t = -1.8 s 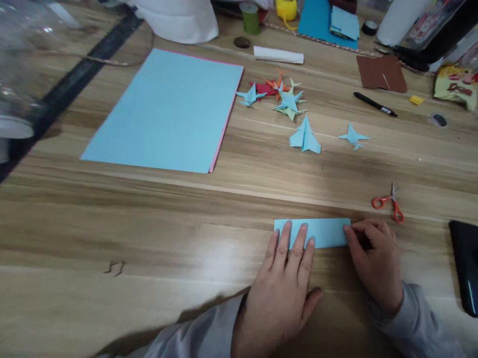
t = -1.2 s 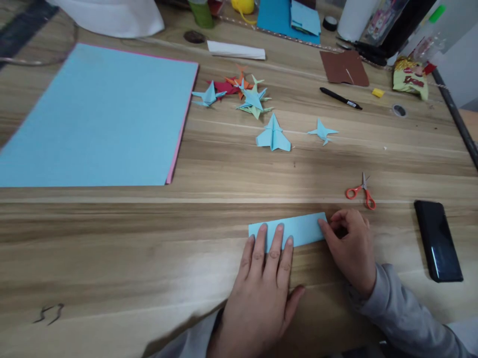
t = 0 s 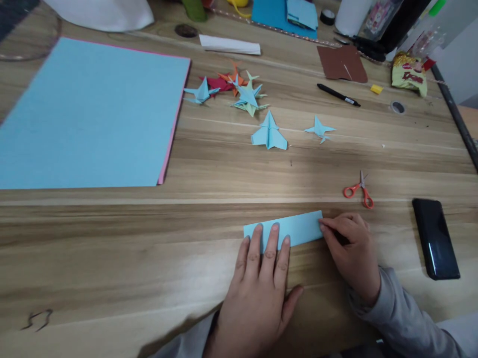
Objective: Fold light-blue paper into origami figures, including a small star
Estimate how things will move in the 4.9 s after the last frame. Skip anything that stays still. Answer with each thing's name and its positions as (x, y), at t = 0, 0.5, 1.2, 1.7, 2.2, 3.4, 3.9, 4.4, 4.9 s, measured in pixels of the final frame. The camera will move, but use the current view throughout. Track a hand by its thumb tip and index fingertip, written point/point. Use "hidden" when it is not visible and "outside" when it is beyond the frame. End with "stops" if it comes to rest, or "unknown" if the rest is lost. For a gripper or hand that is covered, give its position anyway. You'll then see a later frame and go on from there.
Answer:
left hand: (304, 284)/(289, 238) (305, 284)/(289, 238) (306, 283)/(292, 236) (304, 281)/(293, 235) (304, 282)/(293, 235) (306, 274)/(300, 233) (307, 275)/(300, 234) (294, 272)/(273, 233) (273, 283)/(257, 233)
right hand: (323, 225)/(317, 225) (323, 224)/(316, 221) (315, 230)/(319, 224) (315, 228)/(319, 223) (313, 226)/(318, 221) (318, 222)/(319, 216) stops

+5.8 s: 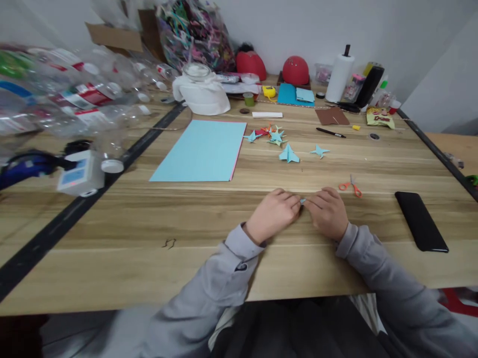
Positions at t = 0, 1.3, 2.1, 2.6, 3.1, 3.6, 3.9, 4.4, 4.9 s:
small light-blue folded paper: (302, 202) (304, 196) (303, 198) (301, 187) (297, 184) (302, 190) (302, 202) (308, 222) (312, 224)
left hand: (299, 207)/(296, 207) (295, 199)/(299, 200) (301, 205)/(302, 205) (271, 187)/(278, 185) (304, 193)/(300, 205) (304, 193)/(296, 203) (294, 184)/(288, 197) (305, 196)/(297, 209) (309, 201)/(302, 205)
right hand: (309, 204)/(302, 207) (314, 197)/(309, 199) (306, 203)/(301, 204) (326, 188)/(321, 192) (303, 206)/(313, 214) (305, 201)/(309, 194) (299, 217)/(308, 218) (307, 206)/(308, 214) (310, 199)/(314, 206)

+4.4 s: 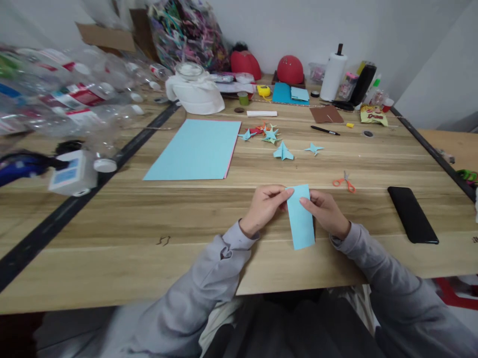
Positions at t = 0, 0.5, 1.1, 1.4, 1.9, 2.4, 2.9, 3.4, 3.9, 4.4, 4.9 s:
small light-blue folded paper: (301, 217) (305, 219) (302, 227) (304, 227) (303, 222) (306, 222) (327, 189) (304, 224) (318, 201) (319, 195) (301, 227)
left hand: (297, 191)/(290, 205) (302, 196)/(295, 201) (303, 197)/(296, 203) (303, 199)/(294, 205) (303, 199)/(300, 206) (306, 210)/(304, 220) (301, 211)/(301, 217) (310, 205)/(301, 217) (305, 201)/(300, 210) (300, 195)/(295, 203) (305, 201)/(300, 207)
right hand: (299, 201)/(301, 209) (303, 194)/(307, 202) (301, 198)/(305, 203) (301, 196)/(308, 203) (304, 192)/(311, 196) (310, 189)/(312, 192) (342, 167)/(345, 174) (301, 200)/(308, 201) (331, 173)/(332, 180) (338, 172)/(337, 177) (306, 191)/(308, 200)

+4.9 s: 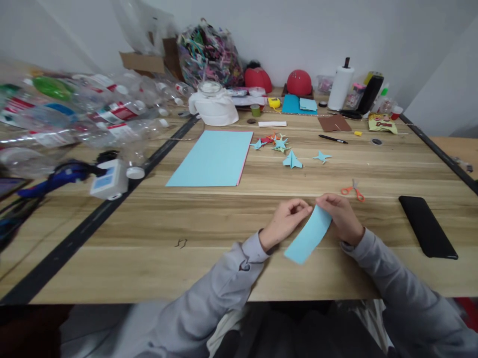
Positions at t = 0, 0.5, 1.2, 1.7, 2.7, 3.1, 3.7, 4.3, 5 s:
small light-blue folded paper: (309, 235) (310, 239) (316, 223) (308, 202) (311, 225) (288, 193) (299, 207) (305, 206) (315, 242)
left hand: (313, 209)/(308, 215) (316, 212)/(307, 223) (313, 217)/(307, 226) (286, 188)/(284, 196) (304, 200)/(302, 208) (268, 176)/(265, 182) (295, 192)/(290, 199) (283, 182)/(287, 197) (313, 212)/(306, 221)
right hand: (314, 199)/(316, 208) (307, 208)/(313, 211) (327, 190)/(331, 197) (330, 192)/(336, 199) (308, 213)/(316, 226) (326, 196)/(324, 205) (310, 205)/(305, 197) (315, 201)/(317, 207) (309, 209)/(312, 214)

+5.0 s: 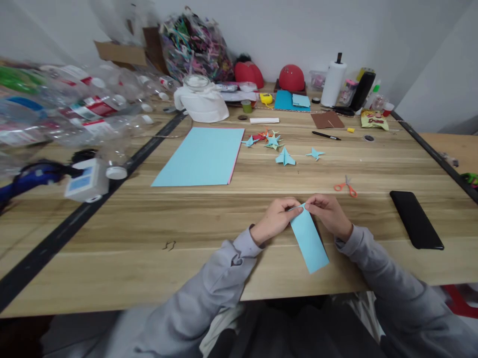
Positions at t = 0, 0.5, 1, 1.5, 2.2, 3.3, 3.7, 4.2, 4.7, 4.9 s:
small light-blue folded paper: (308, 239) (307, 235) (314, 234) (314, 231) (304, 207) (304, 189) (307, 201) (308, 212) (306, 220) (309, 221)
left hand: (307, 209)/(300, 218) (302, 206)/(297, 215) (298, 209)/(296, 216) (296, 209)/(297, 215) (292, 201)/(294, 197) (289, 192)/(290, 196) (306, 206)/(298, 184) (299, 211)/(301, 211) (291, 204)/(298, 194) (294, 207)/(298, 204)
right hand: (302, 206)/(306, 211) (306, 200)/(310, 205) (302, 214)/(302, 219) (301, 212)/(300, 217) (311, 204)/(308, 208) (319, 186)/(314, 192) (311, 196)/(314, 207) (314, 193)/(317, 203) (311, 203)/(317, 208) (312, 201)/(314, 199)

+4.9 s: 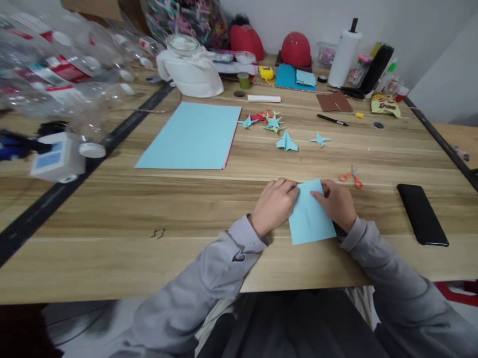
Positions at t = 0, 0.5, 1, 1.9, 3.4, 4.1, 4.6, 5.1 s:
left hand: (295, 196)/(299, 193) (295, 197)/(301, 187) (296, 196)/(299, 186) (296, 196)/(298, 186) (297, 197)/(297, 189) (297, 210)/(306, 201) stops
right hand: (314, 191)/(316, 189) (316, 190)/(313, 189) (313, 194)/(303, 192) (310, 199)/(302, 194) stops

